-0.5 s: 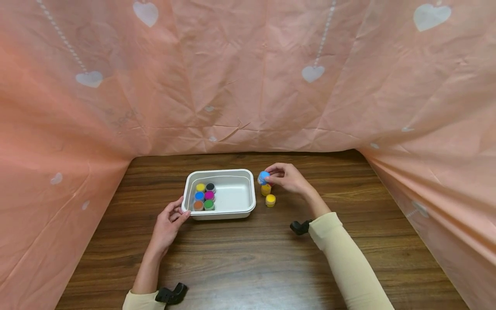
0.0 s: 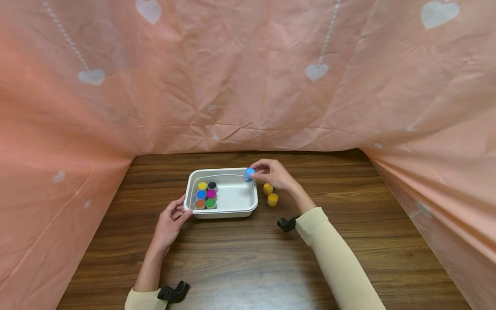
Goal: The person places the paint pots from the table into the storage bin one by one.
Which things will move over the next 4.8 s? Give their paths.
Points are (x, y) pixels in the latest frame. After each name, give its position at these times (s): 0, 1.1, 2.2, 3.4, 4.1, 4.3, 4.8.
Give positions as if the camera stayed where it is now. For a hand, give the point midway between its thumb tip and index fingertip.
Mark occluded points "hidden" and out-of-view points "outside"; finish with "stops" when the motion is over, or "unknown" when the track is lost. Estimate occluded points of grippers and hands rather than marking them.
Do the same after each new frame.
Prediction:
light blue paint pot: (250, 174) (223, 180) (223, 187) stops
right hand: (255, 173) (228, 177) (227, 186) (226, 187) (228, 183) (235, 177) (276, 171)

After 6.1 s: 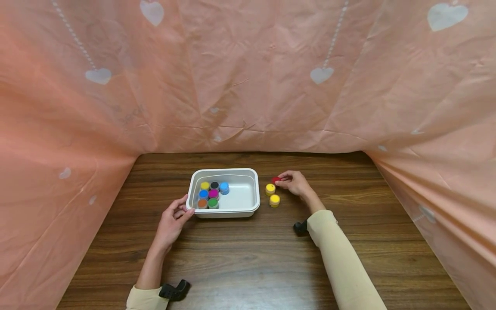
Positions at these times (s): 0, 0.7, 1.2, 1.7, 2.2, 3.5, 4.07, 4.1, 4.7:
red paint pot: (276, 181) (277, 176) (269, 174) (252, 175) (234, 179) (223, 193) stops
right hand: (281, 180) (282, 175) (275, 173) (258, 174) (240, 178) (228, 193) stops

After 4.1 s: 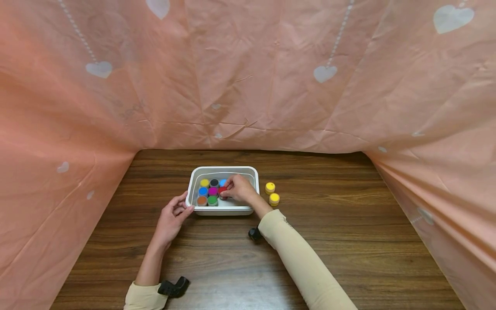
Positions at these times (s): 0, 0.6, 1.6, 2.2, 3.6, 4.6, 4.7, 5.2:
yellow paint pot: (274, 199) (274, 199) (274, 199) (274, 199) (275, 199) (276, 193) (275, 192) (271, 184)
right hand: (228, 192) (228, 191) (234, 183) (276, 184) (280, 197) (280, 192) (280, 191) (276, 184)

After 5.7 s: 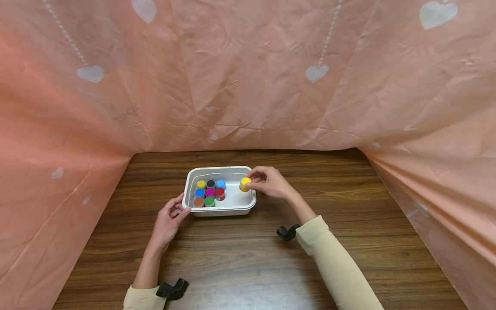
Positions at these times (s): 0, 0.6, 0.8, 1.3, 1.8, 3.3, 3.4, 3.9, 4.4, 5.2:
yellow paint pot: (246, 183) (225, 190) (221, 193) (219, 197) (219, 199) stops
right hand: (251, 183) (230, 188) (226, 191) (224, 196) (224, 199) (225, 201) (225, 200) (242, 182) (271, 177) (271, 186)

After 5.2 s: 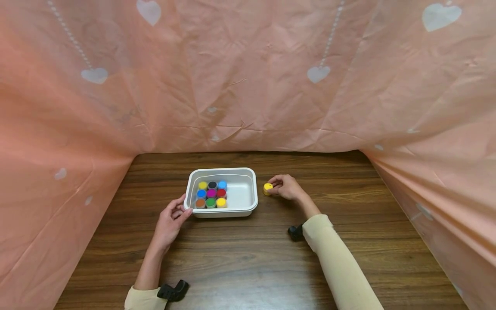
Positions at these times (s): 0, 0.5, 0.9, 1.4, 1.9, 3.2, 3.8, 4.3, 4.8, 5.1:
yellow paint pot: (268, 189) (269, 188) (270, 184) (268, 180) (262, 175) (227, 179) (231, 180) (230, 182) stops
right hand: (273, 188) (274, 187) (274, 183) (273, 178) (266, 173) (230, 178) (234, 179) (234, 181) stops

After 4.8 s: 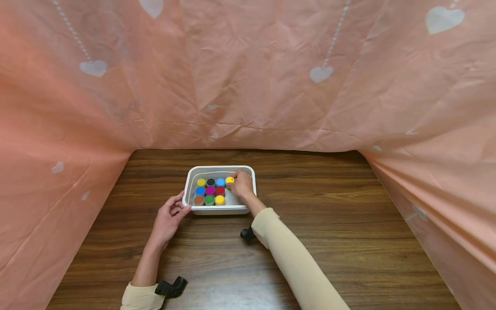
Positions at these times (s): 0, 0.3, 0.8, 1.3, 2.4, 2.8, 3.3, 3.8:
right hand: (234, 181) (235, 182) (235, 182) (236, 181) (241, 178) (253, 183) (259, 186) (259, 186)

